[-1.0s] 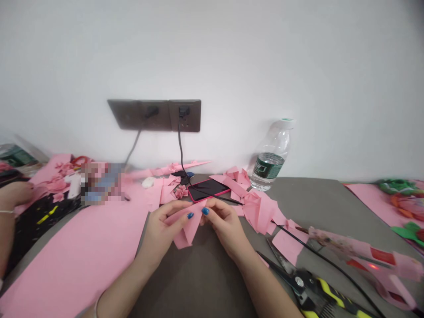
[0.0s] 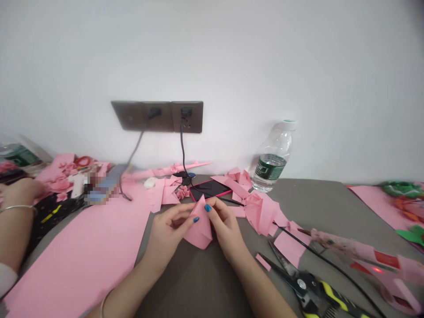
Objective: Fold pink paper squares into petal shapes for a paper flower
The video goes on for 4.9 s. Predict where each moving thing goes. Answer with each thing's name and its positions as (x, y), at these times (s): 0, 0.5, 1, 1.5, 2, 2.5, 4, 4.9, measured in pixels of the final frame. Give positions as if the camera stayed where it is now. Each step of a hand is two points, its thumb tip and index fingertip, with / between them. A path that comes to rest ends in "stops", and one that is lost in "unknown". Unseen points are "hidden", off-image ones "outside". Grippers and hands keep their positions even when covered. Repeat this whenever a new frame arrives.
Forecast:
pink paper folded into a petal: (200, 226) (199, 221) (201, 215) (200, 216) (204, 226) (207, 228) (205, 211) (201, 226)
left hand: (197, 216)/(197, 206) (195, 214)/(199, 200) (196, 218)/(199, 198) (193, 216)/(198, 199) (196, 220)/(205, 203) (198, 224)/(210, 209) (189, 222)/(204, 207) (190, 219)/(204, 205)
right hand: (205, 204)/(206, 214) (203, 208)/(192, 201) (204, 207)/(196, 195) (203, 209)/(198, 192) (208, 203)/(194, 203) (213, 202)/(198, 202) (222, 199)/(218, 201) (212, 204)/(213, 211)

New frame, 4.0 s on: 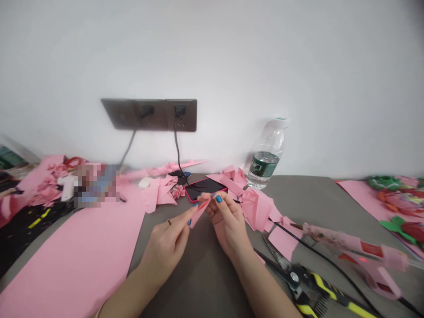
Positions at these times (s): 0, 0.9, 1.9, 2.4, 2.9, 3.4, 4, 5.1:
pink paper folded into a petal: (201, 210) (197, 226) (195, 228) (194, 225) (196, 222) (195, 223) (197, 224) (196, 227)
left hand: (185, 222)/(199, 206) (186, 218)/(200, 204) (191, 217)/(197, 221) (188, 218)/(196, 218) (187, 218)/(195, 218) (188, 219)/(194, 222) stops
right hand: (218, 197)/(214, 199) (207, 203)/(209, 209) (203, 205)/(205, 210) (200, 204)/(194, 213) (203, 204)/(204, 206) (205, 204)/(203, 206) (206, 204)/(205, 207) (219, 194)/(216, 196)

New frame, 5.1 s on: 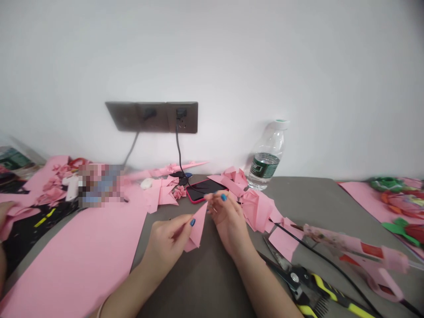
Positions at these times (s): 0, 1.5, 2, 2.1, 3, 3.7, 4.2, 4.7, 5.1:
pink paper folded into a petal: (197, 227) (198, 232) (189, 257) (189, 259) (174, 225) (180, 217) (178, 210) (177, 210) (181, 212)
left hand: (190, 220)/(196, 223) (188, 220)/(176, 238) (188, 210)/(181, 223) (192, 216)/(184, 227) (163, 192)/(156, 206) (187, 212)/(186, 208) (183, 205)/(183, 202) (181, 205)/(179, 206) (183, 209)/(183, 207)
right hand: (220, 195)/(217, 197) (205, 203)/(211, 212) (187, 226)/(196, 234) (185, 229)/(193, 237) (185, 221)/(197, 229) (191, 211)/(195, 215) (195, 208)/(197, 203) (194, 212)/(195, 211) (197, 207)/(198, 216)

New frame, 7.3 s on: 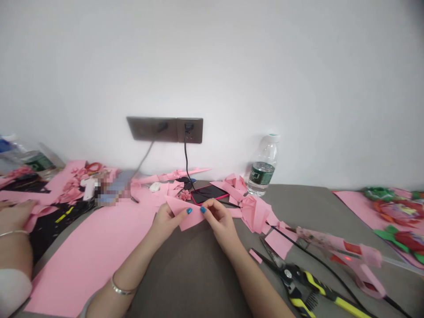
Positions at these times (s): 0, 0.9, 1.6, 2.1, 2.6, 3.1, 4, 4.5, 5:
pink paper folded into a petal: (186, 214) (188, 216) (191, 211) (191, 210) (193, 216) (194, 214) (194, 208) (189, 200) (195, 214)
left hand: (191, 210)/(194, 208) (191, 211)/(195, 206) (192, 207)/(193, 206) (191, 206)/(189, 207) (188, 204)/(187, 213) (188, 203)/(188, 202) (188, 210)/(192, 214) (177, 199)/(176, 201) (185, 208)/(187, 209)
right hand: (202, 207)/(203, 212) (204, 206)/(205, 213) (206, 204)/(206, 209) (203, 204)/(204, 208) (204, 204)/(204, 208) (201, 207)/(201, 209) (201, 212)/(197, 213) (213, 202)/(211, 195) (203, 206)/(202, 204)

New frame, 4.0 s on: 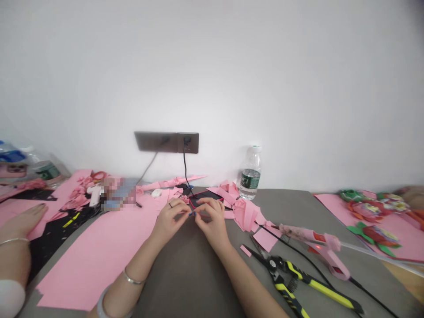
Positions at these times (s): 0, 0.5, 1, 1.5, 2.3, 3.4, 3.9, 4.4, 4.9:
pink paper folded into a petal: (193, 209) (189, 202) (194, 215) (193, 224) (171, 202) hidden hidden hidden hidden
pink paper square: hidden hidden hidden hidden hidden (176, 199) (191, 211) (198, 206) (198, 212)
left hand: (188, 211)/(191, 214) (178, 202)/(177, 204) (185, 209)/(187, 211) (188, 213)/(184, 219) (174, 206)/(172, 194) (180, 203)/(179, 198) (185, 206)/(185, 202) (191, 212)/(191, 202) (186, 211)/(189, 210)
right hand: (199, 213)/(196, 214) (209, 204)/(207, 198) (200, 208)/(200, 206) (197, 210)/(195, 215) (204, 203)/(203, 221) (198, 207)/(198, 202) (196, 213)/(194, 208) (200, 205)/(202, 209) (206, 201)/(203, 201)

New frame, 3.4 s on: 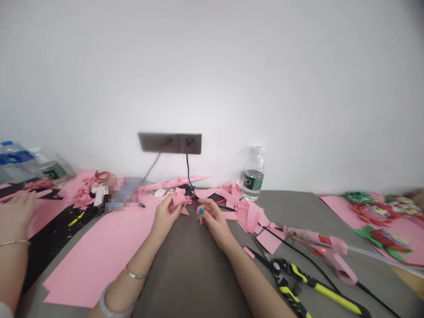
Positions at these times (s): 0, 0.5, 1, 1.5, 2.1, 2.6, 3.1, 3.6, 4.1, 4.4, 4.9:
pink paper square: (179, 200) (194, 211) (201, 207) (200, 212) (197, 215) (199, 214) (203, 218) (199, 216) (203, 218) (202, 218) (200, 222)
left hand: (182, 203)/(181, 199) (188, 207)/(188, 202) (193, 212)/(193, 202) (189, 211)/(192, 211) (185, 208)/(191, 212) (189, 209)/(190, 204) (193, 214)/(195, 211) (186, 217)/(196, 216) (196, 214)/(196, 212) (196, 213)/(194, 220) (196, 216)/(193, 227)
right hand: (201, 208)/(200, 202) (199, 214)/(197, 208) (203, 206)/(205, 210) (208, 202)/(206, 202) (200, 208)/(201, 213) (202, 210)/(207, 211) (206, 211)/(207, 209) (206, 209)/(205, 205) (205, 210)/(206, 215) (206, 208)/(207, 215) (203, 210)/(204, 218)

